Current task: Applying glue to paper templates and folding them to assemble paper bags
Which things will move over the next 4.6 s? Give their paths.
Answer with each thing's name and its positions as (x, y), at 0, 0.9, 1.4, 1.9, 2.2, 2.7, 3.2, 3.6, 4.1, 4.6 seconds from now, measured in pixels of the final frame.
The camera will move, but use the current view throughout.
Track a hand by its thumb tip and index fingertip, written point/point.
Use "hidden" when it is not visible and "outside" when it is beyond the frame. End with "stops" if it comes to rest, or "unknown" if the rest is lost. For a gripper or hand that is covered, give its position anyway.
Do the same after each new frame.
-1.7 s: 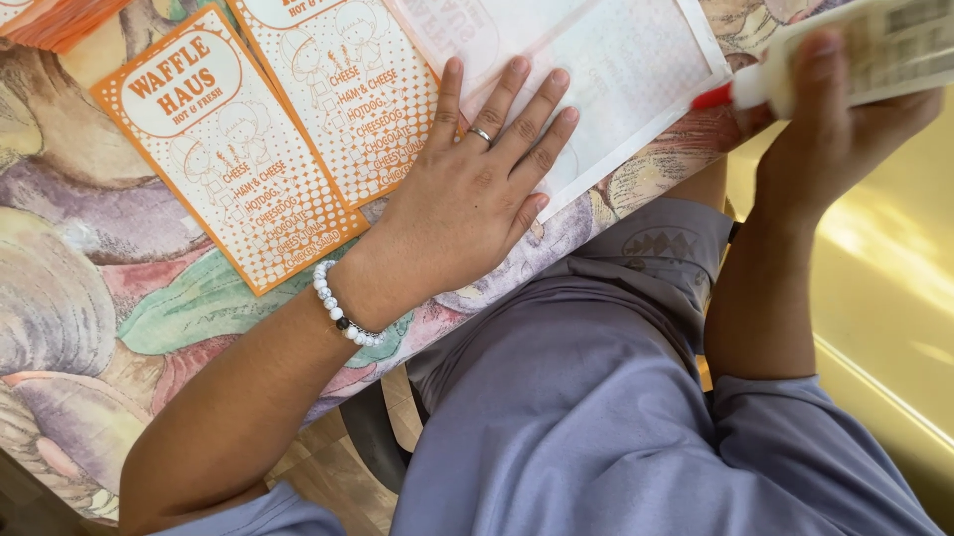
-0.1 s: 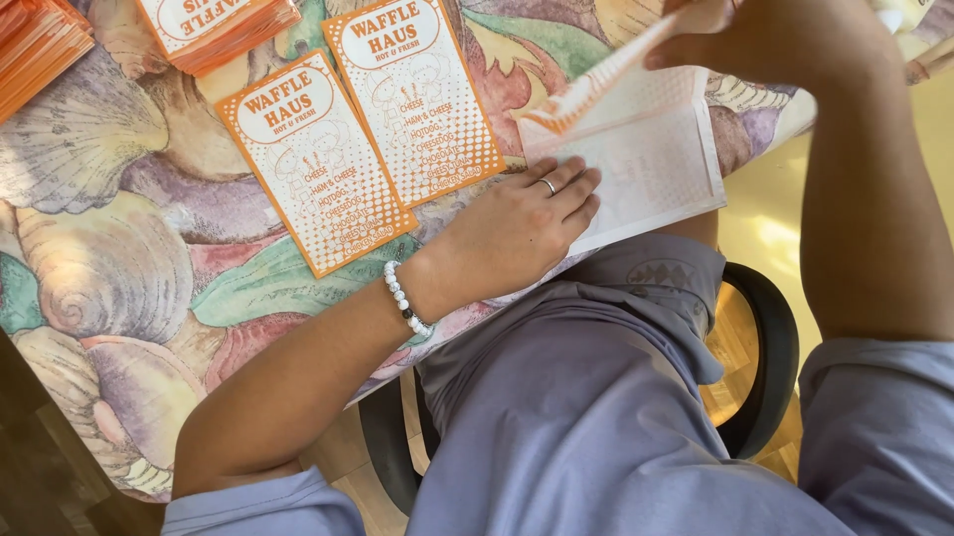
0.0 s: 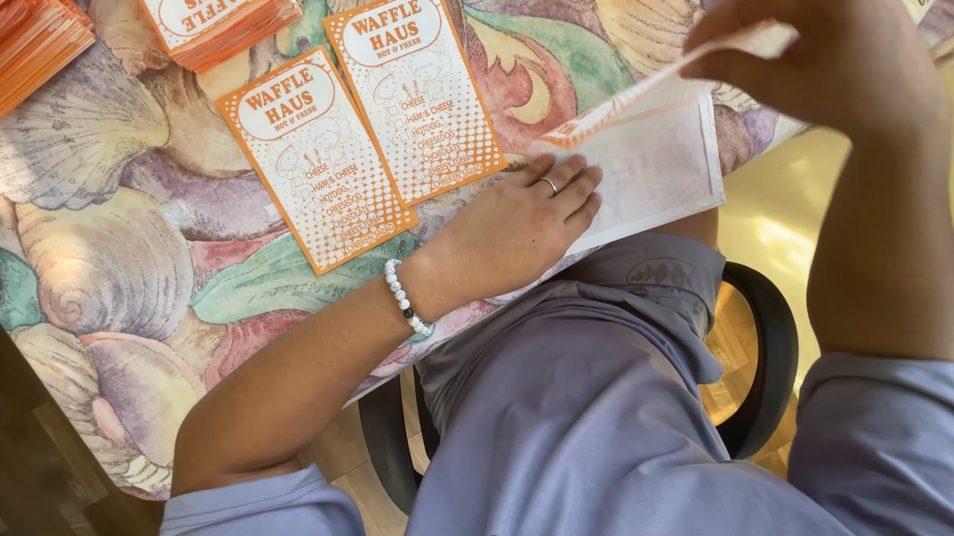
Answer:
orange and white Waffle Haus paper bag template: (634, 146) (643, 203) (679, 245) (668, 233) (658, 229) (665, 234) (637, 243) (632, 200) (651, 211) (679, 192)
left hand: (566, 222)/(589, 200) (619, 265)/(632, 192) (649, 243)/(643, 166) (625, 208)/(629, 186) (610, 198)/(615, 184) (610, 208)/(614, 195) (610, 203)/(610, 192) (551, 155)/(553, 143) (590, 168)/(578, 178) (573, 150)/(569, 148)

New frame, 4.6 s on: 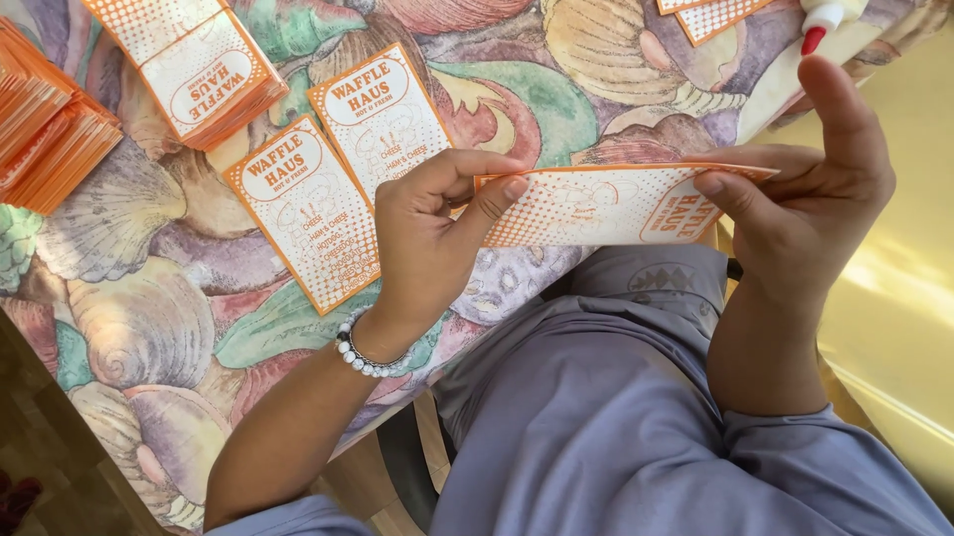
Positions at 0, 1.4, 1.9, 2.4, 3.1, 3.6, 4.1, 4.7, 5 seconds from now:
white glue bottle with red nozzle: (830, 9) (830, 9) (830, 9) (830, 9) (830, 9) (830, 9) (830, 9) outside (915, 11)
orange and white Waffle Haus paper bag template: (608, 205) (576, 174) (580, 161) (580, 161) (597, 164) (685, 30) outside stops
orange and white Waffle Haus paper bag template: (383, 131) (383, 131) (383, 131) (383, 131) (383, 131) (383, 131) (387, 137) (510, 63) (552, 66)
left hand: (519, 178)/(517, 176) (566, 252)/(566, 193) (566, 248)/(560, 188) (557, 229)/(548, 175) (592, 271)/(585, 214) (528, 219)/(508, 183) (453, 218)/(458, 201) (606, 110)/(608, 63) (566, 118)/(601, 54)
right hand: (700, 171)/(818, 68) (621, 130)/(609, 112) (629, 144)/(585, 139) (678, 102)/(647, 102) (661, 193)/(730, 102) (755, 10)/outside outside outside (802, 65)/(752, 72)

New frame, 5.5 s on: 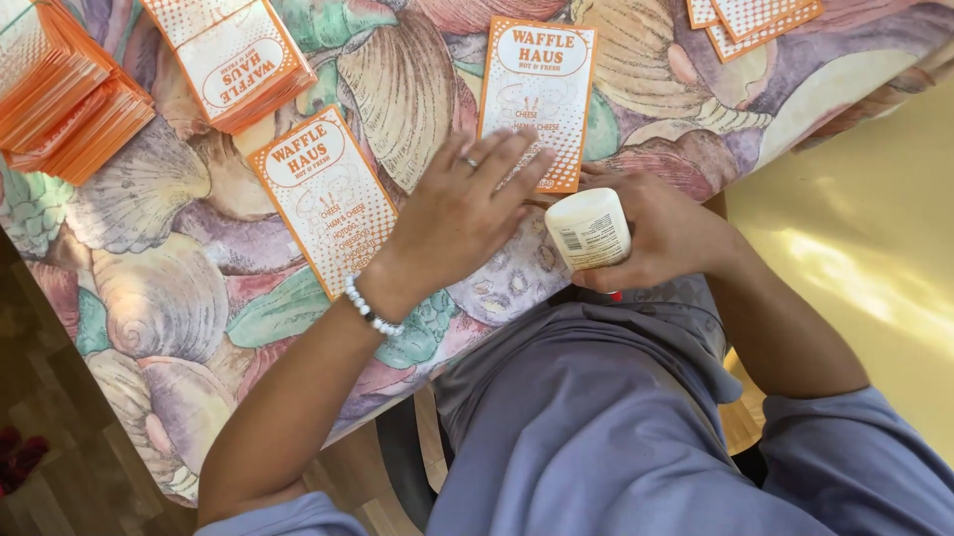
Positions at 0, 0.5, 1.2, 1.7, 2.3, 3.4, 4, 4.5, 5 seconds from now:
white glue bottle with red nozzle: (590, 234) (599, 237) (684, 159) (602, 162) (552, 162) (554, 189) (553, 169) (555, 146) (569, 133)
orange and white Waffle Haus paper bag template: (535, 107) (521, 117) (522, 138) (550, 115) stops
left hand: (535, 208)/(548, 154) (465, 148)/(542, 111) (496, 238)/(525, 198) (529, 209)/(554, 166) stops
right hand: (569, 278)/(566, 236) (609, 274)/(553, 201) (697, 211)/(662, 141) (601, 171)/(627, 166) (584, 174)/(619, 165) (575, 203)/(609, 197) (590, 176)/(619, 179) (617, 146)/(644, 165) (647, 128)/(693, 122)

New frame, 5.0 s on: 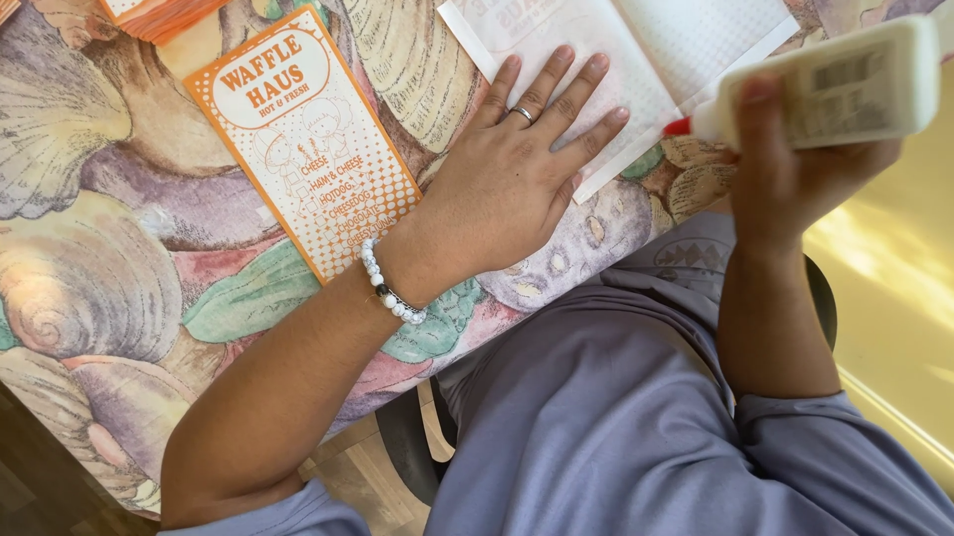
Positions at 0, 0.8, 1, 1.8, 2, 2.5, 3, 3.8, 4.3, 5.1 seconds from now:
white glue bottle with red nozzle: (824, 92) (851, 72) (902, 69) outside (921, 139) (680, 190) (656, 200) (673, 191) (696, 186) (825, 115)
orange and white Waffle Haus paper bag template: (619, 52) (619, 52) (619, 52) (561, 36) (573, 51) (563, 60) (566, 73) stops
left hand: (580, 172)/(624, 114) (582, 172)/(627, 113) (581, 170)/(629, 114) (635, 131)/(630, 39) (653, 145)/(687, 81) (562, 195)/(595, 131) (550, 198)/(586, 136) stops
right hand: (758, 68)/(823, 64) (768, 52)/(799, 75) (829, 52)/(907, 72) (909, 127)/(917, 144) (836, 149)/(833, 119) (613, 182)/(643, 169) (610, 188)/(675, 175) (633, 168)/(685, 165) (652, 170)/(711, 158) (786, 92)/(852, 111)

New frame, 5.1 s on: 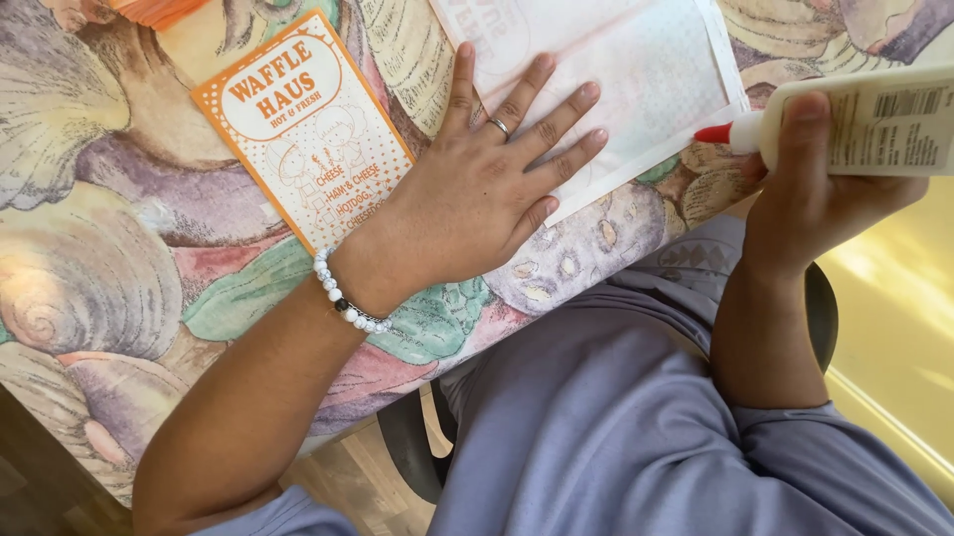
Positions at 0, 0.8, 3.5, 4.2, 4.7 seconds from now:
white glue bottle with red nozzle: (857, 125) (895, 114) outside stops
orange and white Waffle Haus paper bag template: (590, 74) (590, 74) (661, 95) (658, 129) (641, 126)
left hand: (558, 200)/(608, 136) (558, 203)/(609, 138) (559, 170)/(535, 147) (570, 162)/(609, 101) (589, 148)/(599, 41)
right hand: (812, 98)/(878, 120) (833, 96)/(906, 123) unknown

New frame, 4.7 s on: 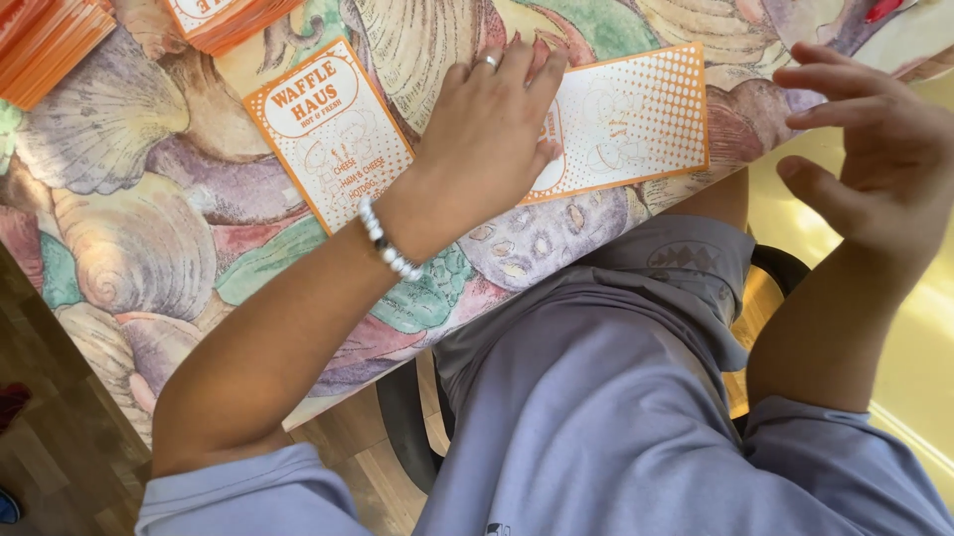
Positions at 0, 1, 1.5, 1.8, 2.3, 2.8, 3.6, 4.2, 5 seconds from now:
orange and white Waffle Haus paper bag template: (599, 127) (657, 175) (649, 182) (653, 181) (654, 178) (610, 178) (607, 195) (660, 147) (672, 143)
left hand: (555, 146)/(553, 55) (620, 141)/(609, 110) (612, 138)/(604, 119) (608, 128)/(599, 113) (609, 129)/(600, 120) (598, 118)/(594, 111) (626, 143)/(611, 120) (568, 79)/(556, 65) (569, 79)/(556, 69)
right hand: (781, 157)/(794, 122) (668, 175)/outside (739, 124)/outside (759, 124)/(817, 31) (786, 116)/(928, 1) (605, 118)/(632, 97) (652, 200)/(693, 39) (780, 133)/outside (837, 84)/outside

